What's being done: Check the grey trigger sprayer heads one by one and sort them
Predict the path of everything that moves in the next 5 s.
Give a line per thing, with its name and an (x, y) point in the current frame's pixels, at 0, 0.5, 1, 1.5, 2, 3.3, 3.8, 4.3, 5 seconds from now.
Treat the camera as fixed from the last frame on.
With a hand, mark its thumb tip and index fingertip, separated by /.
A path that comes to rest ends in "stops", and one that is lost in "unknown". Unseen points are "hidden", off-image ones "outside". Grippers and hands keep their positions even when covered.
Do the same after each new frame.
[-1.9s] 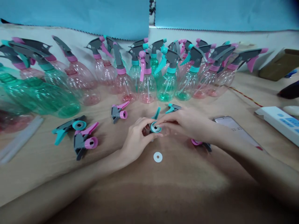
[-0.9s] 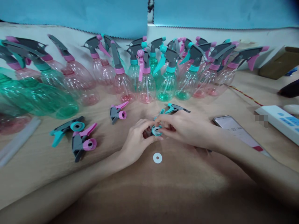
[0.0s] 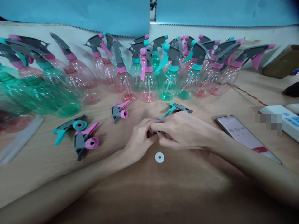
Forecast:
grey and teal trigger sprayer head: (153, 133) (154, 127) (157, 126) (157, 126) (157, 128) (157, 129) (153, 130) (82, 131) (94, 124)
white ring washer: (162, 126) (165, 124) (161, 121) (158, 127) (159, 128) (159, 129) (127, 130) (89, 130) (95, 126)
left hand: (156, 134)/(163, 128) (161, 133)/(161, 127) (164, 134)/(162, 127) (165, 135)/(162, 126) (166, 136)/(162, 128) (164, 137)/(162, 129) (159, 136)/(159, 127) (96, 136)/(95, 122) (123, 121)/(127, 109)
right hand: (162, 136)/(159, 136) (162, 129)/(162, 131) (162, 122)/(164, 128) (159, 129)/(170, 127) (164, 130)/(162, 118) (166, 131)/(159, 118) (160, 130)/(154, 115) (160, 149)/(157, 135) (163, 168)/(162, 155)

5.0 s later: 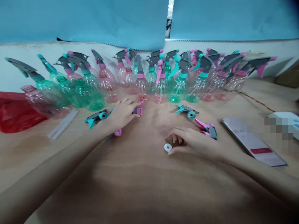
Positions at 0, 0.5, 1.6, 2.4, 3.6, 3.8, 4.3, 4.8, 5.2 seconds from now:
white ring washer: (168, 147) (168, 149) (160, 134) (160, 135) hidden hidden (157, 135) (159, 136) (160, 137)
grey and pink trigger sprayer head: (136, 111) (150, 123) (156, 135) stops
left hand: (139, 115)/(142, 106) (155, 127)/(156, 120) (163, 142)/(162, 131) (162, 142)/(163, 133) (163, 142)/(162, 133) (162, 140)/(161, 132) (162, 141)/(159, 133) (162, 142)/(161, 133) (162, 143)/(161, 135)
right hand: (170, 153)/(170, 144) (168, 152)/(171, 149) (165, 129)/(163, 131) (171, 132)/(168, 136) unknown

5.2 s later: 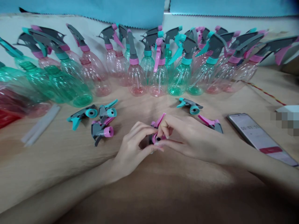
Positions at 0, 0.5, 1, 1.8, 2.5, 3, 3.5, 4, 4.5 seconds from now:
white ring washer: (158, 139) (159, 142) (155, 134) (157, 132) (157, 136) (156, 134) (154, 134) (154, 132) (154, 131)
grey and pink trigger sprayer head: (154, 138) (154, 142) (150, 130) (150, 131) (152, 134) (151, 134) (150, 134) stops
left hand: (162, 147)/(160, 137) (164, 149)/(161, 146) (155, 137)/(156, 128) (155, 138)/(155, 127) (160, 143)/(159, 130) (159, 142)/(157, 132) (156, 140)/(156, 131) (156, 140)/(155, 130) (155, 137)/(156, 126)
right hand: (164, 140)/(168, 139) (160, 149)/(165, 149) (158, 142)/(163, 137) (157, 130)/(165, 143) (159, 132)/(171, 140) (164, 135)/(159, 137) (157, 137)/(156, 136) (157, 137)/(154, 134) (167, 137)/(162, 136)

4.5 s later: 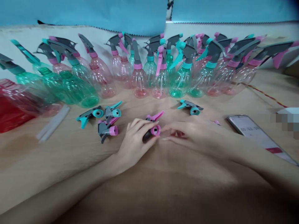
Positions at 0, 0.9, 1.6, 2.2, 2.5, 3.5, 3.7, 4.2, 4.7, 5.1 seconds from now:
white ring washer: (156, 130) hidden (145, 111) stops
grey and pink trigger sprayer head: (152, 131) (142, 108) stops
grey and teal trigger sprayer head: (191, 107) (189, 107) (164, 141) (152, 140) (150, 141) (151, 139) (152, 139) (152, 143) (152, 137) (151, 136)
white ring washer: (195, 111) hidden hidden (155, 137) (154, 137) (156, 135) (156, 136) (157, 133) (158, 131) (166, 122)
grey and pink trigger sprayer head: (215, 123) (215, 123) (197, 137) (202, 126) stops
left hand: (157, 135)/(158, 125) (154, 124)/(159, 113) (170, 148)/(175, 136) (162, 143)/(155, 132) (164, 146)/(155, 134) (162, 146)/(159, 132) (164, 148)/(158, 134) (165, 147)/(160, 139) (163, 144)/(159, 133) (161, 142)/(157, 130)
right hand: (168, 135)/(163, 135) (190, 124)/(187, 109) (188, 139)/(185, 131) (164, 140)/(157, 140) (163, 139)/(158, 148) (160, 138)/(156, 135) (160, 140)/(156, 134) (168, 150)/(162, 147) (160, 138)/(164, 142) (167, 125)/(168, 125)

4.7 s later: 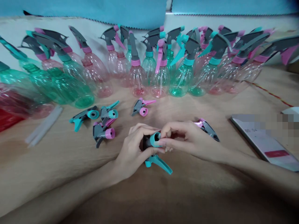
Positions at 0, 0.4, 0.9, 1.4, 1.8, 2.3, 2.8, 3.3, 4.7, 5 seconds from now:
grey and teal trigger sprayer head: (152, 144) (151, 141) (155, 146) (157, 148) (158, 149) (159, 151) (156, 150) (156, 150) (73, 137) (73, 137)
white ring washer: (158, 137) (167, 126) (166, 135) (160, 144) (161, 145) (162, 146) hidden hidden hidden (90, 130)
grey and pink trigger sprayer head: (207, 128) (207, 128) (207, 128) (207, 128) (207, 128) (207, 128) (207, 128) (207, 128) hidden (182, 148)
left hand: (164, 149)/(159, 137) (162, 146)/(156, 133) (162, 148)/(161, 136) (165, 153)/(165, 137) (165, 155)/(165, 139) (165, 156)/(165, 140) (167, 157)/(165, 140) (166, 157)/(166, 142) (132, 122)/(136, 115) (168, 158)/(165, 133)
right hand: (160, 145)/(165, 148) (168, 129)/(169, 128) (172, 138)/(168, 141) (166, 140)/(176, 132) (172, 149)/(168, 139) (176, 150)/(170, 141) unknown

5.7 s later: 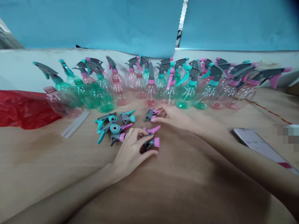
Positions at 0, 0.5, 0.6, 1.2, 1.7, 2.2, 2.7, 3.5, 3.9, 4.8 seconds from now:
white ring washer: (157, 123) (158, 127) (158, 128) (150, 136) (152, 138) (160, 145) (171, 149) (157, 133) (155, 133) (157, 139)
grey and pink trigger sprayer head: (152, 116) (154, 121) (154, 129) (145, 139) (146, 140) (152, 146) (158, 145) (149, 140) (149, 139) (152, 142)
grey and pink trigger sprayer head: (151, 142) (154, 156) (154, 156) (154, 156) (154, 156) (154, 156) (154, 156) (154, 156) (154, 156) hidden
left hand: (155, 150)/(154, 138) (148, 138)/(147, 126) (151, 142)/(147, 124) (150, 145)/(150, 131) (151, 145)/(153, 133) (157, 152)/(159, 139) (164, 149)/(165, 137) (156, 144)/(156, 129) (155, 144)/(155, 129) (159, 148)/(159, 133)
right hand: (154, 120)/(156, 113) (158, 125)/(155, 115) (160, 134)/(158, 124) (157, 148)/(154, 146) (156, 145)/(154, 141) (164, 144)/(162, 146) (177, 147)/(177, 150) (166, 139)/(160, 141) (166, 137)/(156, 133) (165, 144)/(157, 124)

